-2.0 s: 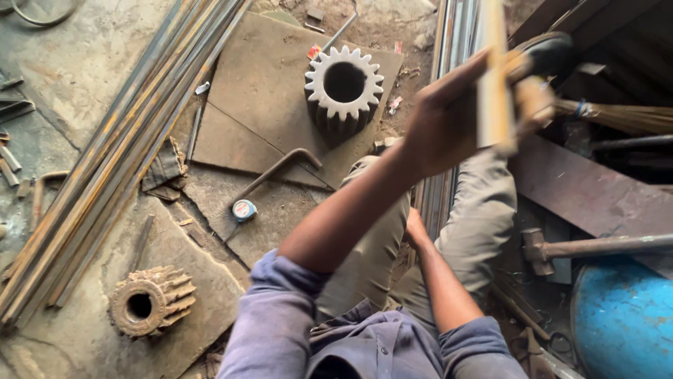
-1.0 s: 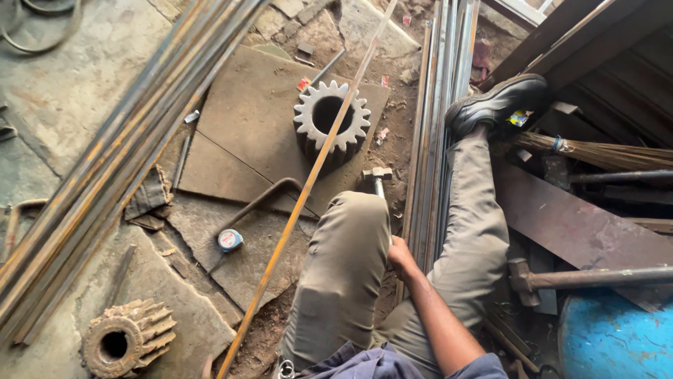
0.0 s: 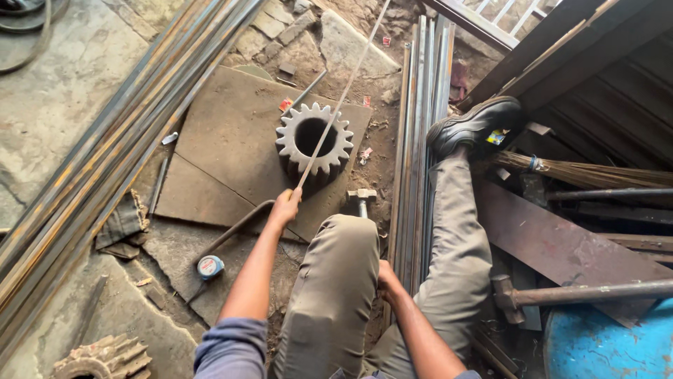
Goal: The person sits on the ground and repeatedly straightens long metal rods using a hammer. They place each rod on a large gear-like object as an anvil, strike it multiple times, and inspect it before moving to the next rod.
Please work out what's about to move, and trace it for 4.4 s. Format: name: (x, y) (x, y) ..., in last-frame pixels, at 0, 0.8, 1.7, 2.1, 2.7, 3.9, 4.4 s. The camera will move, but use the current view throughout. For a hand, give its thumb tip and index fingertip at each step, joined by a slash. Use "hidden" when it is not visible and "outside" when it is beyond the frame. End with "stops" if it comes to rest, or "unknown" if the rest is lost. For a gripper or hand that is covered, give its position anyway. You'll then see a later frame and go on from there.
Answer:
long rusty angle-iron rod: (341, 101) (282, 203) (273, 232) (277, 223) (335, 109) (511, 144) (540, 137)
small hammer with steel handle: (364, 211) (369, 195) (353, 132) (351, 171) (354, 191) (355, 195) (349, 187)
left hand: (299, 188)/(297, 200) (229, 317)/(220, 323) outside outside (284, 229)/(274, 197) (510, 203)/(529, 226) (540, 177)/(577, 218)
right hand: (361, 261)/(356, 265) (380, 236)/(373, 245) (367, 189)/(362, 197) (368, 211)/(369, 212) (370, 217)/(372, 218) (372, 225)/(372, 225) (370, 231)/(371, 228)

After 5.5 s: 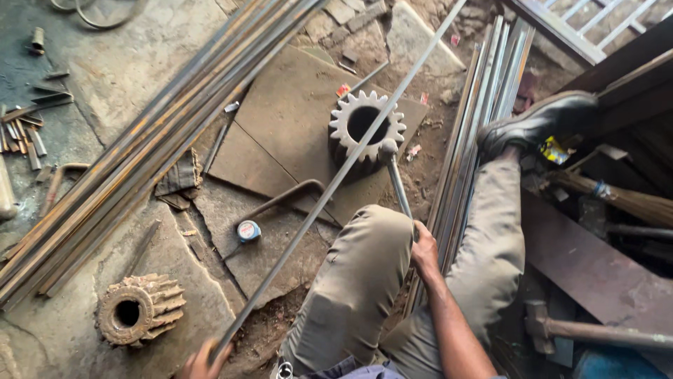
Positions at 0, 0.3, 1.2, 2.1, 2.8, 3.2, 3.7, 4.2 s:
long rusty angle-iron rod: (342, 174) (339, 169) (349, 184) (367, 166) (392, 129) (395, 124) (410, 108) (407, 120)
small hammer with steel handle: (397, 184) (396, 179) (444, 144) (423, 161) (408, 176) (405, 177) (408, 179) (413, 186)
left hand: (234, 338)/(223, 336) (324, 205)/(311, 197) (316, 236)/(308, 241) (295, 277)/(289, 280) (353, 208)/(342, 190) (294, 283)/(287, 274) (332, 229)/(326, 228) (333, 222)/(333, 228)
right hand: (402, 230)/(407, 222) (397, 233)/(397, 220) (430, 200)/(421, 200) (425, 202)/(422, 212) (415, 210)/(416, 216) (413, 212)/(414, 216) (415, 215)/(416, 220) (420, 222)/(420, 223)

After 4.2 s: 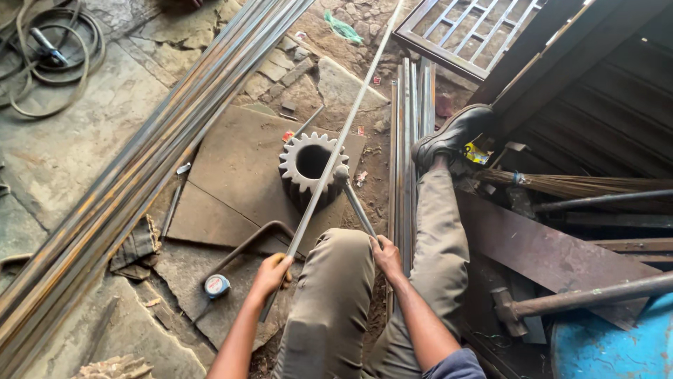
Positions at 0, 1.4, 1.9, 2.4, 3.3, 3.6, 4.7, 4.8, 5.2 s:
long rusty angle-iron rod: (336, 151) (443, 148) (499, 148) (475, 160) (314, 153) (312, 158) (298, 209) (302, 208) (305, 179)
small hammer with steel handle: (357, 207) (357, 218) (357, 218) (354, 222) (369, 191) (425, 117) (344, 181) (367, 176) (343, 197)
left hand: (290, 259)/(292, 265) (452, 235)/(471, 233) (515, 213)/(527, 225) (479, 235)/(512, 226) (290, 239)/(283, 247) (291, 240)/(284, 250) outside (246, 373)/outside (285, 262)/(284, 274)
right hand: (372, 238)/(373, 240) (373, 248)/(371, 250) (369, 250)/(368, 251) (367, 251)/(366, 249) (377, 239)/(375, 246) (403, 187)/(389, 184) (355, 217)/(354, 227) (364, 221)/(361, 230) (366, 234)/(362, 238)

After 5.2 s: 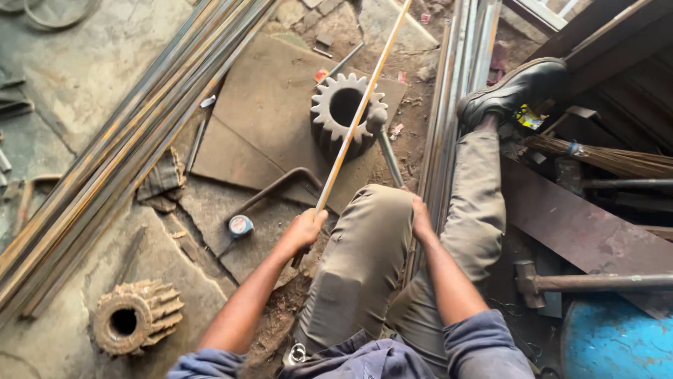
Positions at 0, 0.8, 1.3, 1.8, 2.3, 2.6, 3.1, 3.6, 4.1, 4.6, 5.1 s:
long rusty angle-iron rod: (354, 124) (598, 98) (592, 101) (605, 106) (600, 95) (500, 104) (371, 93) (365, 95) (371, 86) (407, 94) (581, 80)
small hammer with steel handle: (387, 151) (388, 156) (389, 157) (390, 158) (388, 156) (388, 154) (398, 158) (525, 48) (429, 132) (397, 172) (399, 174)
left hand: (322, 207)/(318, 218) (587, 95)/(631, 122) (591, 103)/(626, 150) (597, 112)/(626, 152) (599, 91)/(637, 141) (488, 151)/(514, 150) (317, 217)/(309, 218) (329, 184)/(321, 189) (332, 181)/(324, 186) (381, 178)/(383, 192) (576, 72)/(615, 105)
right hand: (405, 193)/(398, 196) (397, 207)/(408, 195) (398, 210)/(404, 202) (398, 206)/(406, 195) (398, 206)/(406, 194) (400, 203)/(405, 191) (407, 201)/(399, 213) (475, 123)/(452, 114) (407, 180)/(407, 188) (394, 217)/(392, 216) (402, 217)/(403, 211)

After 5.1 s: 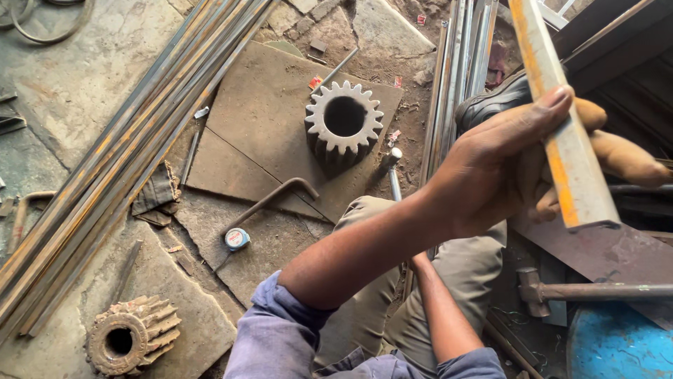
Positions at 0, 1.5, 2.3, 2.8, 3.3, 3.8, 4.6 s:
long rusty angle-iron rod: (552, 105) (360, 115) (352, 143) (349, 135) (369, 121) (369, 125) (594, 86)
small hammer with steel handle: (395, 183) (393, 183) (447, 112) (403, 114) (391, 144) (387, 187) (401, 186)
left hand: (546, 99)/(588, 129) (309, 254)/(312, 267) (311, 260)/(301, 265) (315, 240)/(306, 244) (345, 186)/(335, 193) (352, 191)/(350, 206) (572, 69)/(618, 86)
right hand: (400, 227)/(401, 220) (396, 224)/(391, 222) (429, 175)/(419, 174) (415, 174)/(406, 183) (409, 181)/(403, 188) (391, 236)/(388, 242) (393, 221)/(389, 226)

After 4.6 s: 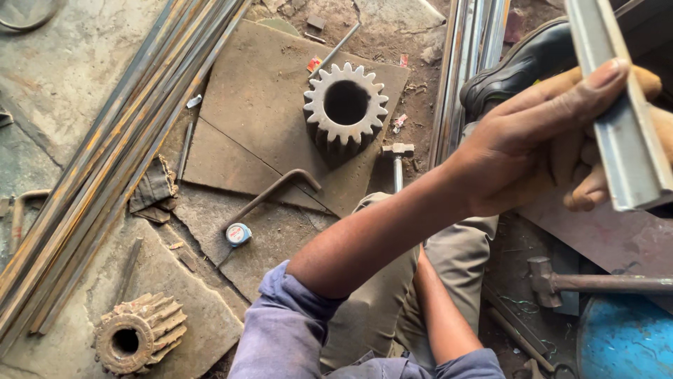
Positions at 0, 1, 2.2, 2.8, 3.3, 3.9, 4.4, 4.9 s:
long rusty angle-iron rod: (615, 100) (435, 113) (355, 104) (354, 121) (289, 191) (280, 214) (298, 203) (277, 225)
small hammer with steel handle: (399, 175) (401, 186) (465, 115) (394, 130) (394, 151) hidden hidden (402, 145)
left hand: (590, 80)/(644, 100) (415, 106)/(451, 123) (333, 167)/(331, 175) (323, 201)/(322, 209) (298, 196)/(284, 197) (354, 124)/(335, 103) (334, 122)/(329, 112) (261, 257)/(262, 247)
right hand: (389, 211)/(386, 216) (389, 212)/(385, 216) (450, 194)/(440, 195) (403, 179)/(409, 180) (407, 202)/(407, 200) (407, 208)/(407, 205) (409, 207)/(406, 193) (416, 198)/(406, 199)

